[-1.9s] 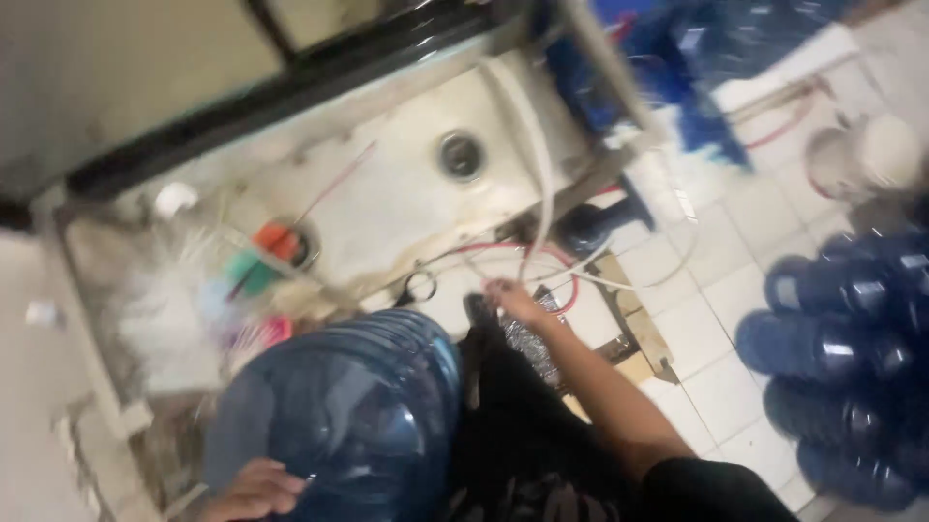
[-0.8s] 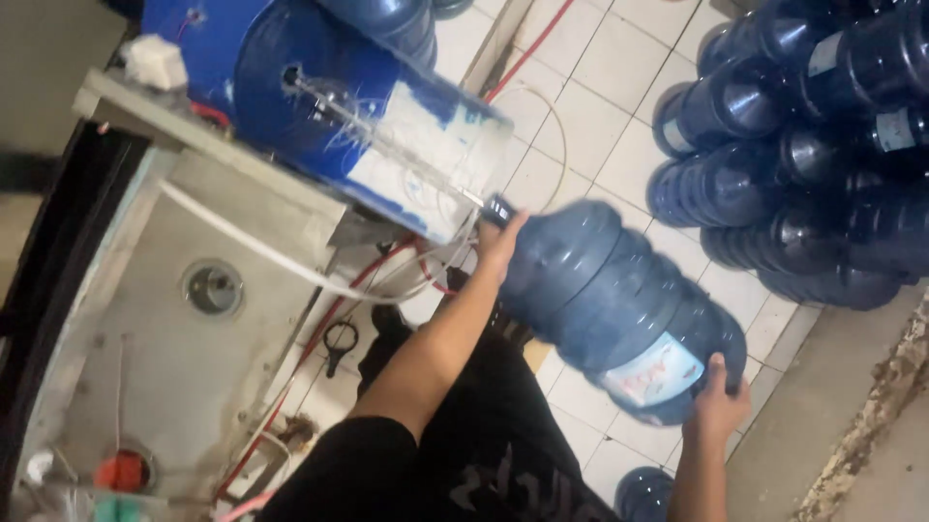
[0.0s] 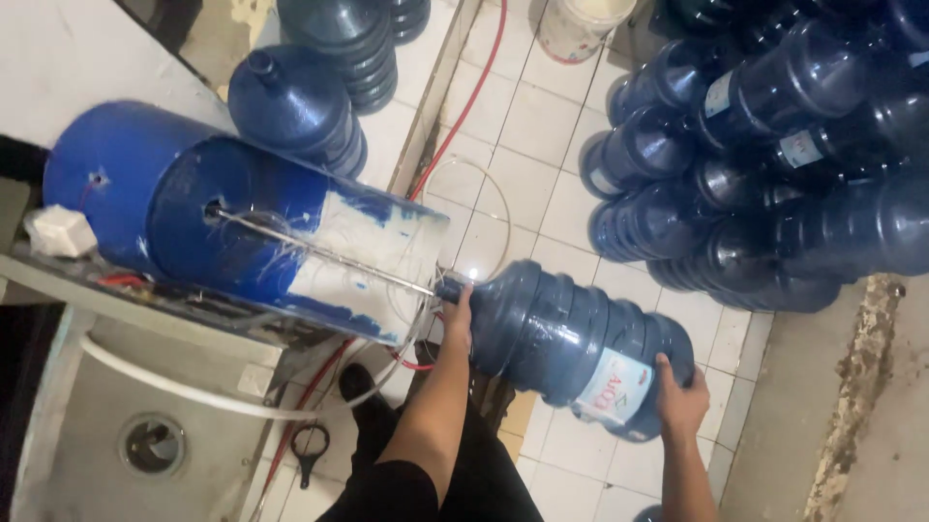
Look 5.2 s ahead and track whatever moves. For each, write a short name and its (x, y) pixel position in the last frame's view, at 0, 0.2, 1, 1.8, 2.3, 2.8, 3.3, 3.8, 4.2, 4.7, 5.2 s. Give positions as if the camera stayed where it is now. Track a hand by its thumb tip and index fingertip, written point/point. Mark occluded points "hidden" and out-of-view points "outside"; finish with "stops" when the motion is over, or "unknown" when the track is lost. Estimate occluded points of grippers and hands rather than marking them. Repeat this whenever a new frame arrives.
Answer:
large blue water jug with label: (573, 348) (576, 342) (584, 345) (450, 280) (378, 244) (387, 258) (376, 263) stops
left hand: (470, 282)/(458, 280) (469, 281)/(454, 279) (479, 283)/(462, 282) (343, 211)/(326, 223) (129, 178)/(91, 163) (125, 213)/(73, 171) (311, 305)/(288, 280) (315, 306)/(297, 284) (317, 315)/(299, 292) stops
right hand: (662, 357)/(680, 361) (662, 347)/(679, 349) (670, 351)/(675, 353) (525, 290)/(541, 274) (439, 266)/(485, 250) (441, 289)/(486, 259) (486, 253)/(463, 269) (479, 231)/(479, 235) (464, 301)/(466, 292) (470, 230)/(463, 242) (424, 357)/(467, 314)

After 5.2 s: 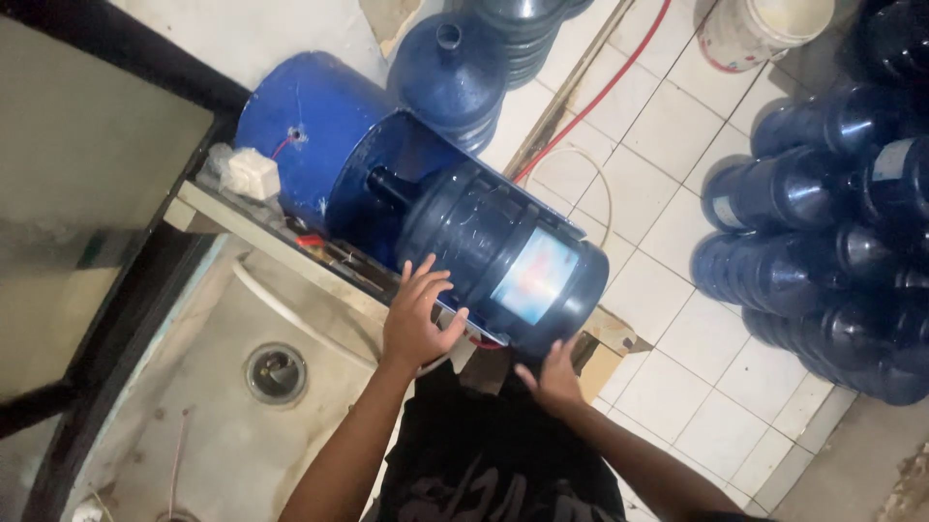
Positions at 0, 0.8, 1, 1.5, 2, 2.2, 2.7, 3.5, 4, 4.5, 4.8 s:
large blue water jug with label: (501, 258) (502, 258) (504, 259) (500, 259) (511, 253) (507, 260) (513, 268) (499, 265) (498, 255) (495, 284) (601, 361)
left hand: (462, 310)/(450, 289) (461, 311)/(446, 291) (461, 310)/(447, 290) (460, 309)/(446, 290) (488, 282)/(467, 228) (492, 239)/(472, 192) (488, 261)/(475, 213) (387, 194)/(332, 166) (290, 125)/(217, 136) (470, 215)/(430, 196) (569, 296)/(529, 267)
right hand: (527, 358)/(575, 324) (595, 319)/(565, 318) (615, 254)/(579, 257) (606, 245)/(575, 246) (558, 327)/(598, 298) (589, 265)/(599, 265) (575, 286)/(622, 274) (604, 244)/(588, 251) (605, 271)/(582, 272) (562, 287)/(532, 289) (675, 369)/(641, 366)

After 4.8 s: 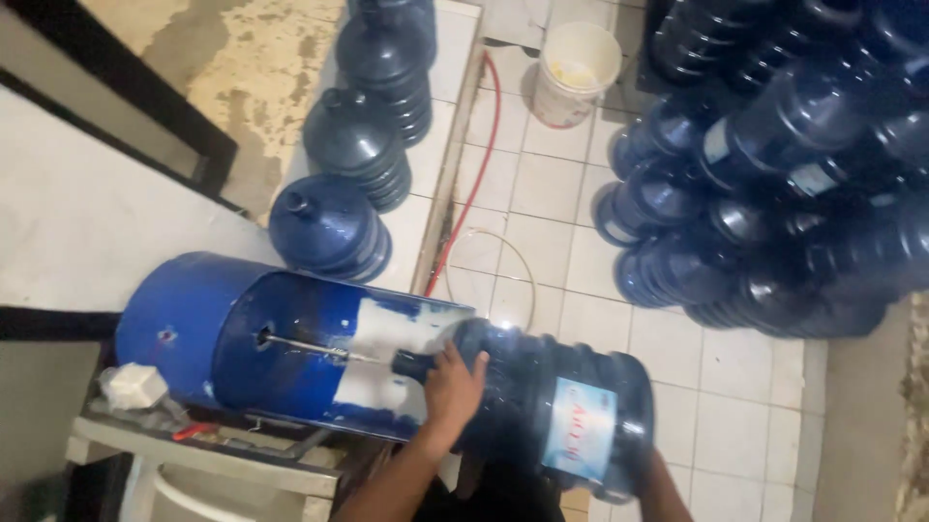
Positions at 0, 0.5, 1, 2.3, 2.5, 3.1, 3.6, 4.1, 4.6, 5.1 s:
large blue water jug with label: (540, 406) (737, 454) (766, 404) outside outside (125, 521) (165, 501) outside outside outside
small red valve lever: (190, 431) (190, 431) (190, 431) (190, 431) (190, 431) (190, 431) (190, 431) (190, 431) (324, 305) hidden
left hand: (482, 355)/(443, 339) (608, 349)/(584, 334) (579, 332)/(596, 324) outside outside outside/(220, 505) outside/(253, 498) outside outside outside
right hand: (615, 390)/(586, 398) outside/(909, 516) outside (215, 466)/(184, 379) (30, 459)/(20, 403) outside outside outside (302, 320)/(318, 303) (311, 327)/(317, 330)

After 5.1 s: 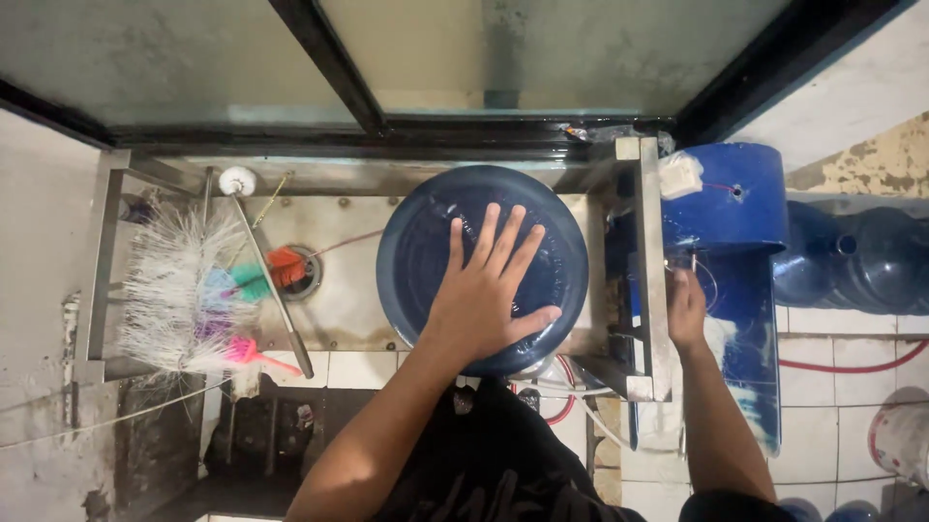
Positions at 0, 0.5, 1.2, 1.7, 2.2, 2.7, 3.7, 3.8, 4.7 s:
large blue water jug with label: (482, 271) (476, 280) (493, 278) (476, 286) (473, 281) (461, 284) (434, 305) (426, 295) (460, 305)
left hand: (556, 314)/(535, 227) (550, 327)/(535, 237) (577, 362)/(608, 294) (472, 375)/(476, 319) (580, 341)/(562, 310) (482, 321)/(465, 255) (466, 244)/(423, 176) (509, 226)/(478, 193) (511, 258)/(474, 174)
right hand: (684, 275)/(663, 272) (676, 257)/(686, 245) (543, 402)/(564, 378) (551, 246)/(572, 188) (539, 404)/(550, 379) (550, 265)/(567, 215) (519, 330)/(540, 277) (505, 390)/(528, 340) (513, 344)/(583, 303)

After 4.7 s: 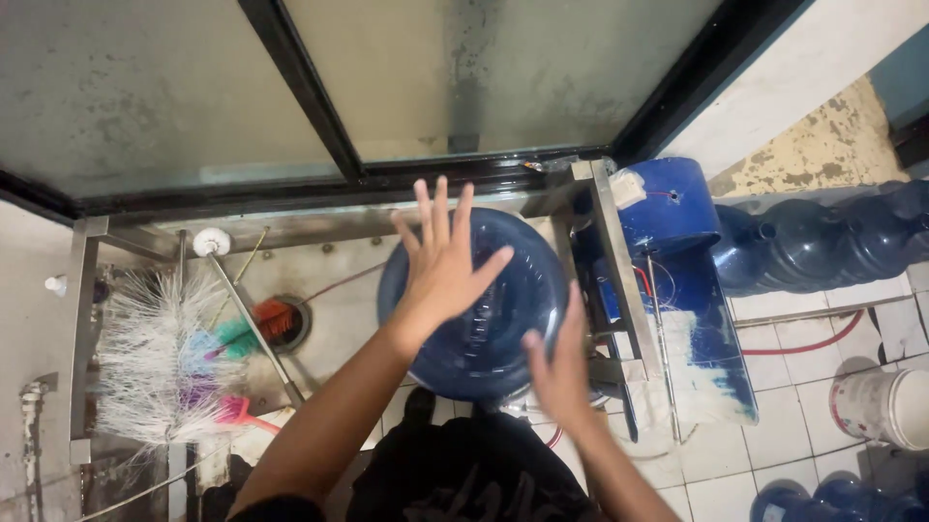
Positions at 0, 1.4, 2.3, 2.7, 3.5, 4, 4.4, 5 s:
large blue water jug with label: (473, 304) (485, 288) (488, 270) (488, 284) (483, 254) (476, 248) (472, 277) (507, 279)
left hand: (510, 257)/(469, 191) (541, 229)/(513, 201) (465, 361)/(408, 300) (343, 300)/(344, 290) (424, 215)/(414, 188) (421, 205)/(414, 180) (537, 208)/(506, 185) (578, 432)/(562, 412)
right hand: (525, 331)/(576, 285) (512, 355)/(526, 309) (417, 233)/(436, 186) (408, 323)/(394, 271) (526, 271)/(541, 219) (521, 265)/(537, 213) (506, 404)/(516, 356) (640, 261)/(645, 266)

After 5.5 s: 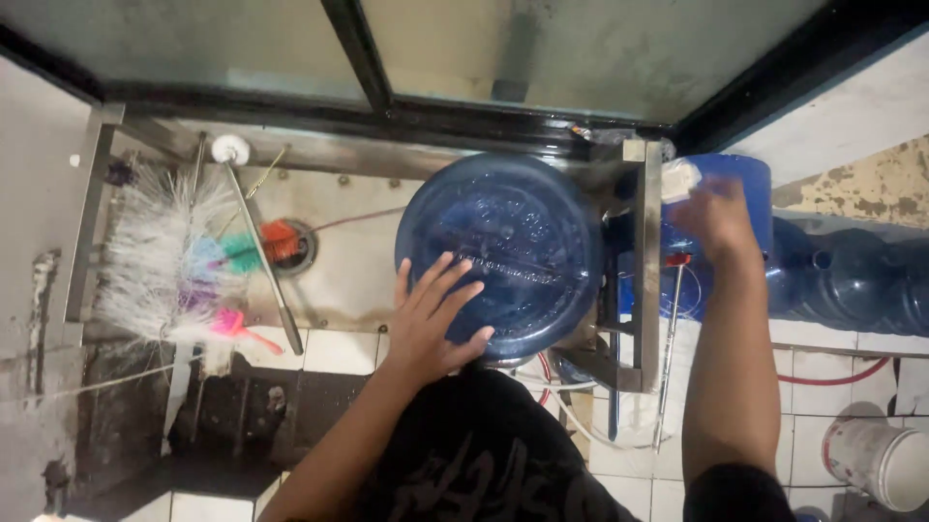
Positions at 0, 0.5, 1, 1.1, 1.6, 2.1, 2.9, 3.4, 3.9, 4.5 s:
large blue water jug with label: (499, 257) (499, 257) (505, 265) (504, 262) (542, 321) outside outside outside outside outside
small red valve lever: (676, 260) (687, 267) (702, 261) (702, 261) (702, 261) (702, 261) (702, 261) (702, 261) (702, 261) hidden
left hand: (488, 328)/(477, 285) (480, 328)/(469, 289) (379, 257)/(386, 227) (389, 252)/(408, 221) (453, 342)/(453, 246) outside/(565, 477) outside outside outside outside
right hand: (696, 192)/(700, 184) (714, 245)/(695, 249) (684, 276)/(672, 259) (659, 297)/(628, 263) (628, 405)/(659, 346) outside outside outside outside outside

